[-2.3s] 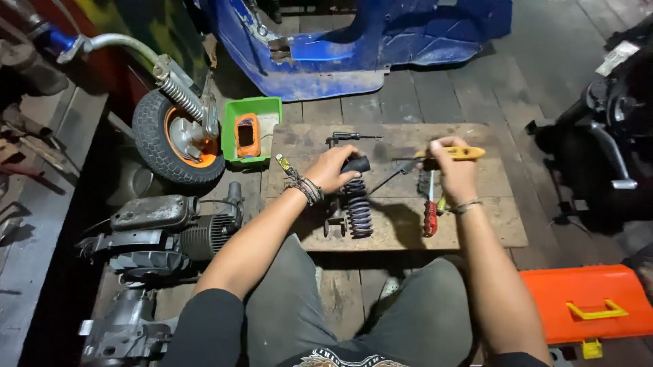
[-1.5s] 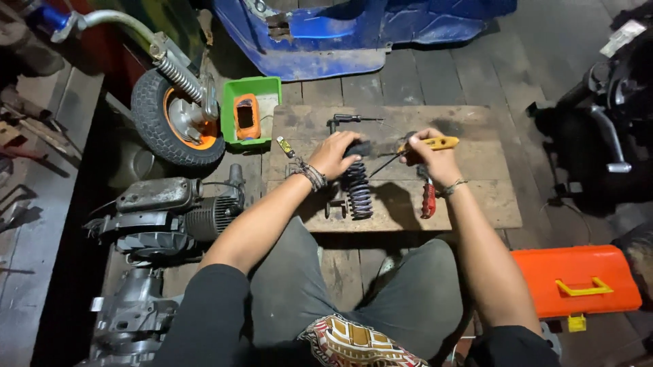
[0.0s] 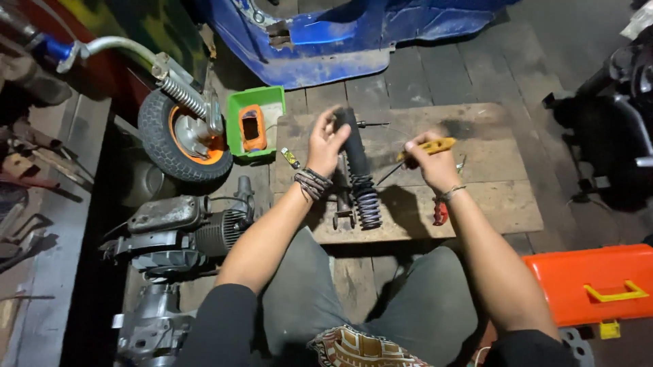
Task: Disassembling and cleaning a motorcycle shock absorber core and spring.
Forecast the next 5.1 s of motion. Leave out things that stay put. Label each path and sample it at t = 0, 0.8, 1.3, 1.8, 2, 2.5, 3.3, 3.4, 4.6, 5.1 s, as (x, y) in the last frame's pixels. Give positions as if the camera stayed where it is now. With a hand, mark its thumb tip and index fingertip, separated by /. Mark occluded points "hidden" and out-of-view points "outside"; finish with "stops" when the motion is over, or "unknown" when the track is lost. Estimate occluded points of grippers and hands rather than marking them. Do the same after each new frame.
yellow-handled paintbrush: (413, 152) (435, 149) (432, 151) (395, 170) (403, 165) (396, 171) (435, 143) (446, 140) (445, 146) (443, 140)
black cylindrical shock sleeve: (352, 141) (337, 126) (361, 146) (375, 156) (378, 152) (360, 142) (358, 147) (357, 145) (358, 153) (361, 150)
left hand: (348, 125)/(338, 105) (349, 133)/(331, 112) (359, 152)/(364, 134) (371, 157)/(381, 146) (374, 164)/(379, 134) (349, 130)/(357, 142) (355, 158)/(361, 135) (353, 157)/(359, 134) (356, 166)/(360, 144) (357, 163)/(361, 140)
right hand: (406, 145)/(410, 145) (429, 143)/(435, 144) (420, 144)/(423, 144) (381, 172)/(389, 145) (387, 163)/(391, 144) (380, 170)/(380, 149) (436, 128)/(437, 120) (446, 128)/(448, 119) (438, 133)/(438, 127) (445, 131)/(446, 123)

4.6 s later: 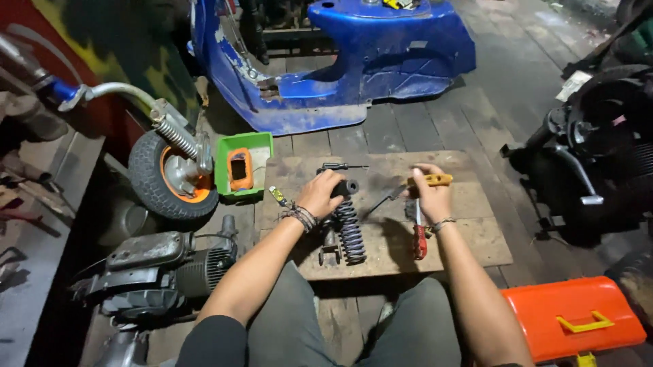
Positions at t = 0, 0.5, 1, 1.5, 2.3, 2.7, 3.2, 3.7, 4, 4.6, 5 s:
yellow-handled paintbrush: (420, 181) (419, 176) (426, 178) (429, 174) (406, 197) (402, 192) (470, 187) (468, 218) (461, 226) (453, 206) (393, 186)
black cylindrical shock sleeve: (344, 188) (345, 184) (344, 181) (342, 177) (297, 181) (310, 188) (408, 192) (467, 204) (463, 219) (449, 222) (439, 224)
left hand: (342, 200)/(345, 180) (343, 197)/(346, 176) (341, 195)/(344, 174) (337, 192)/(342, 171) (302, 174)/(291, 173) (315, 178)/(309, 178) (410, 186)/(401, 188) (452, 203)/(432, 198) (445, 219)/(438, 212) (400, 201)/(395, 191) (334, 194)/(329, 182)
right hand: (414, 170)/(414, 165) (419, 168)/(420, 162) (432, 166)/(434, 162) (435, 163)/(436, 159) (396, 200)/(397, 191) (404, 193)/(400, 190) (461, 182)/(455, 175) (453, 224)/(470, 228) (446, 236)/(465, 240) (446, 216)/(458, 219) (388, 195)/(404, 196)

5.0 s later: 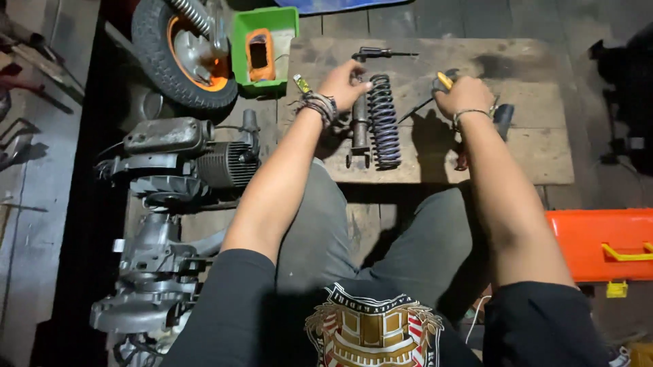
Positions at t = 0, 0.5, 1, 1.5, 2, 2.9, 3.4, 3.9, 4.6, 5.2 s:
yellow-handled paintbrush: (445, 81) (383, 90) (391, 87) (427, 87) (485, 74) (542, 40) (547, 42) (497, 47) (467, 71) (455, 86)
metal coil spring: (385, 121) (381, 127) (387, 126) (412, 91) (422, 86) (429, 87) (431, 83) (406, 90) (391, 94) (388, 98)
left hand: (371, 84)/(366, 69) (349, 101)/(340, 96) (365, 101)/(357, 95) (427, 95)/(427, 52) (436, 99)/(430, 59) (440, 108)/(441, 72) (453, 101)/(436, 67) (417, 77)/(409, 56) (394, 60)/(375, 55) (400, 59)/(385, 45)
right hand: (436, 92)/(456, 96) (369, 104)/(398, 100) (373, 104)/(402, 100) (407, 105)/(430, 95) (476, 72)/(471, 78) (560, 9)/(552, 11) (570, 6)/(554, 14) (502, 29)/(505, 37) (452, 62)/(457, 68) (432, 82)/(435, 83)

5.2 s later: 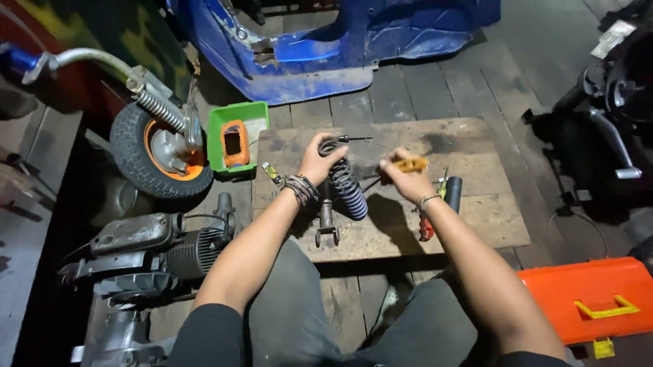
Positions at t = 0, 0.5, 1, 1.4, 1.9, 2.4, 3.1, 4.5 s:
yellow-handled paintbrush: (400, 167) (394, 164) (400, 153) (383, 181) (398, 160) (403, 150) (389, 175) (397, 152)
left hand: (349, 148)/(336, 135) (348, 148)/(337, 139) (362, 163)/(348, 146) (348, 154)/(344, 135) (355, 147)/(343, 127) (361, 154)/(350, 137) (348, 158)/(345, 147) (329, 154)/(327, 141)
right hand: (379, 165)/(382, 165) (376, 155)/(373, 152) (393, 141)/(389, 144) (376, 183)/(375, 185) (391, 151)/(387, 147) (403, 136)/(396, 137) (379, 175)/(389, 171) (384, 145)/(388, 151)

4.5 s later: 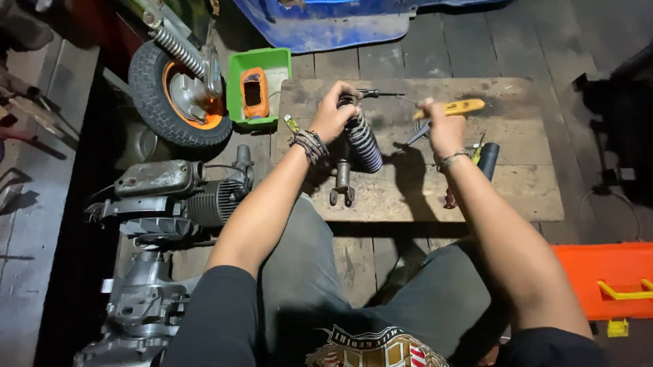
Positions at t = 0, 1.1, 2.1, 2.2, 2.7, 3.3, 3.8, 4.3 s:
yellow-handled paintbrush: (434, 111) (416, 139) (415, 124) (431, 112) (472, 105) (436, 124) (441, 110) (428, 135)
metal coil spring: (360, 136) (363, 142) (364, 149) (365, 149) (389, 122) (383, 133) (381, 135) (384, 142)
left hand: (358, 109)/(357, 93) (379, 115)/(370, 99) (387, 118)/(382, 112) (389, 123)/(385, 86) (404, 104)/(393, 74) (386, 126)/(390, 84) (392, 123)/(383, 86) (396, 119)/(383, 92)
right hand: (421, 103)/(423, 110) (401, 147)/(412, 143) (396, 121)/(403, 122) (426, 103)/(418, 101) (475, 95)/(463, 94) (428, 118)/(436, 121) (439, 95)/(436, 98) (413, 138)/(427, 141)

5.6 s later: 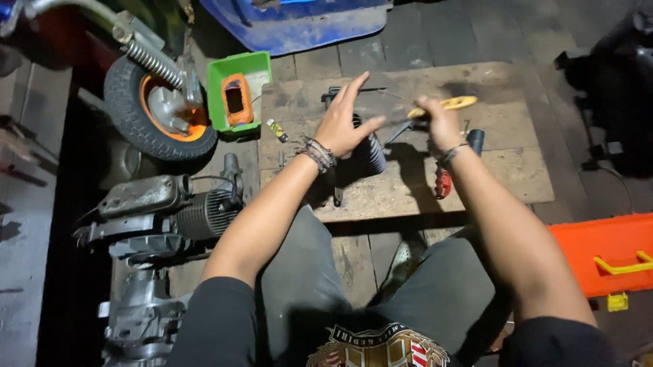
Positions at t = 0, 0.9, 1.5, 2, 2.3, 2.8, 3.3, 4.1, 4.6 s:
yellow-handled paintbrush: (426, 110) (426, 122) (504, 84) (507, 92) (555, 112) (492, 160) (502, 148) (514, 139) (486, 99)
metal coil spring: (367, 144) (353, 146) (365, 81) (382, 106) (430, 121) (497, 145) (496, 142) (499, 144) hidden
left hand: (383, 119)/(368, 73) (351, 133)/(338, 119) (310, 87)/(314, 78) (331, 96)/(332, 89) (401, 103)/(395, 99) (481, 117)/(474, 120) (426, 126)/(422, 125) (393, 129)/(386, 121) (308, 127)/(298, 126)
right hand: (413, 98)/(414, 102) (405, 132)/(419, 126) (506, 66)/(510, 80) (509, 78)/(514, 88) (549, 100)/(552, 75) (513, 152)/(502, 125) (494, 158)/(518, 146) (507, 149)/(524, 142) (471, 96)/(480, 100)

